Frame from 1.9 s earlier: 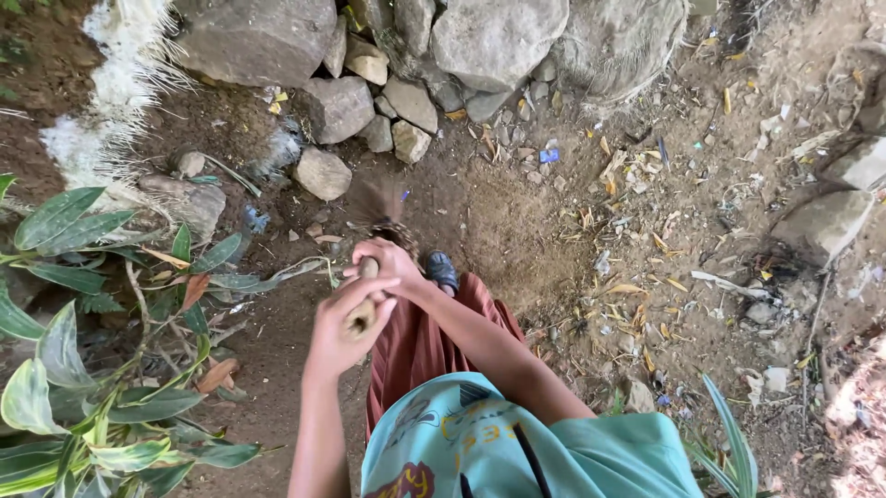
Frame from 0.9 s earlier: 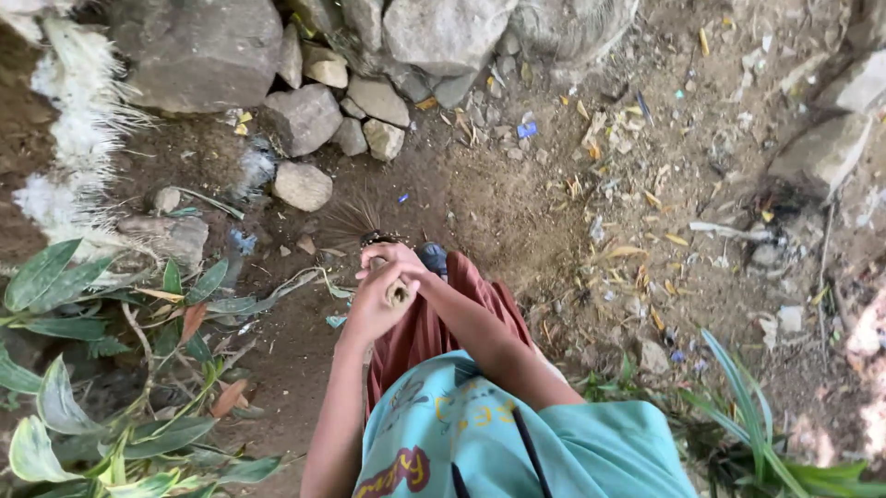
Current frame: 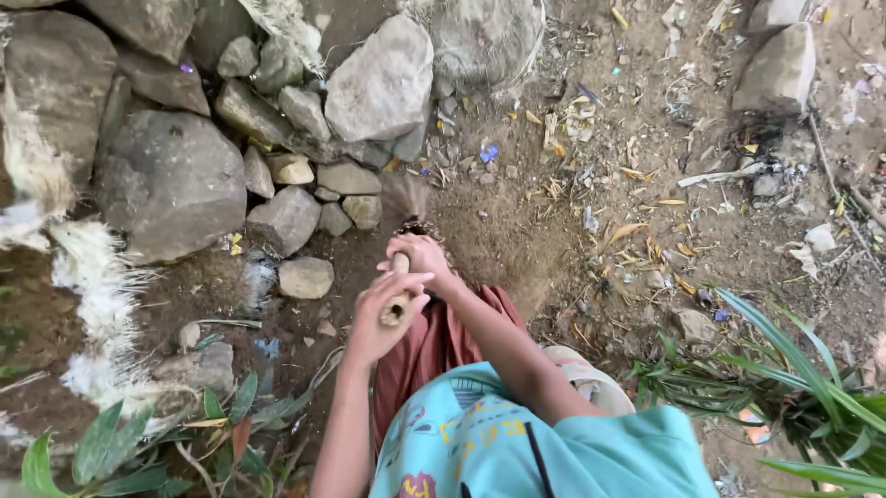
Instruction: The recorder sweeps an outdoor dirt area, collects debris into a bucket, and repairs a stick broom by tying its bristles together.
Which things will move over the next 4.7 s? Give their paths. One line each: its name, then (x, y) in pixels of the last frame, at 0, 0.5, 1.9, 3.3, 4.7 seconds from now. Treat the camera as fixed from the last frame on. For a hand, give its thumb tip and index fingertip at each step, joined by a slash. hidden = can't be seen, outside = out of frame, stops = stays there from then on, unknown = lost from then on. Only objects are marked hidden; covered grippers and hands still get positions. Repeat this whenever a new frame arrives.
stick broom with bamboo handle: (406, 245) (450, 195) (391, 133) (384, 132) (479, 100)
left hand: (424, 299)/(425, 277) (386, 234)/(388, 224) (330, 156)/(330, 148) (304, 144)/(307, 137) (440, 108)/(446, 94)
right hand: (380, 267)/(394, 256) (417, 214)/(433, 208) (377, 166)/(375, 155) (367, 169)/(365, 158) (453, 134)/(461, 123)

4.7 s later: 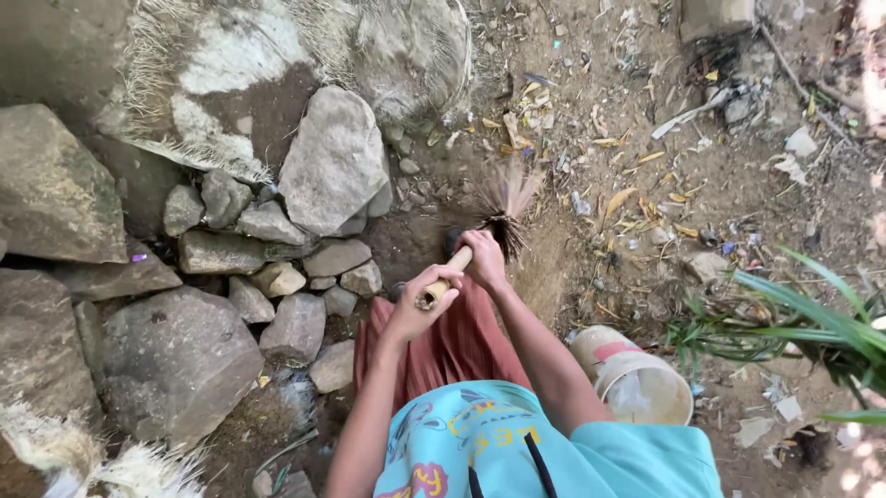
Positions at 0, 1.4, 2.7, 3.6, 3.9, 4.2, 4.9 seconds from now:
stick broom with bamboo handle: (478, 241) (473, 191) (442, 198) (500, 214) (489, 201) (472, 199) (653, 219)
left hand: (455, 293)/(455, 279) (458, 231)/(455, 220) (442, 233)/(440, 223) (485, 252)/(485, 241) (478, 247)/(482, 226) (483, 229)/(484, 214) (675, 192)/(689, 182)
right hand: (455, 260)/(459, 248) (451, 214)/(448, 203) (422, 226)/(421, 212) (475, 236)/(476, 223) (451, 237)/(451, 218) (447, 227)/(446, 212) (593, 216)/(608, 205)

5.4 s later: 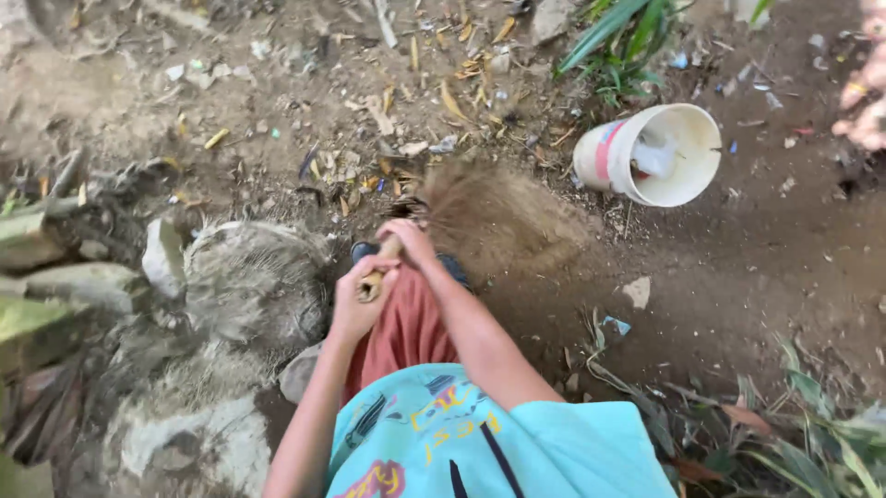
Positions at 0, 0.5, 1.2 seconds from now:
stick broom with bamboo handle: (401, 234) (425, 239) (364, 188)
left hand: (397, 275)/(398, 267) (405, 309)/(403, 289) (406, 275)/(406, 255)
right hand: (385, 238)/(379, 236) (390, 259)/(400, 243) (359, 177)/(353, 188)

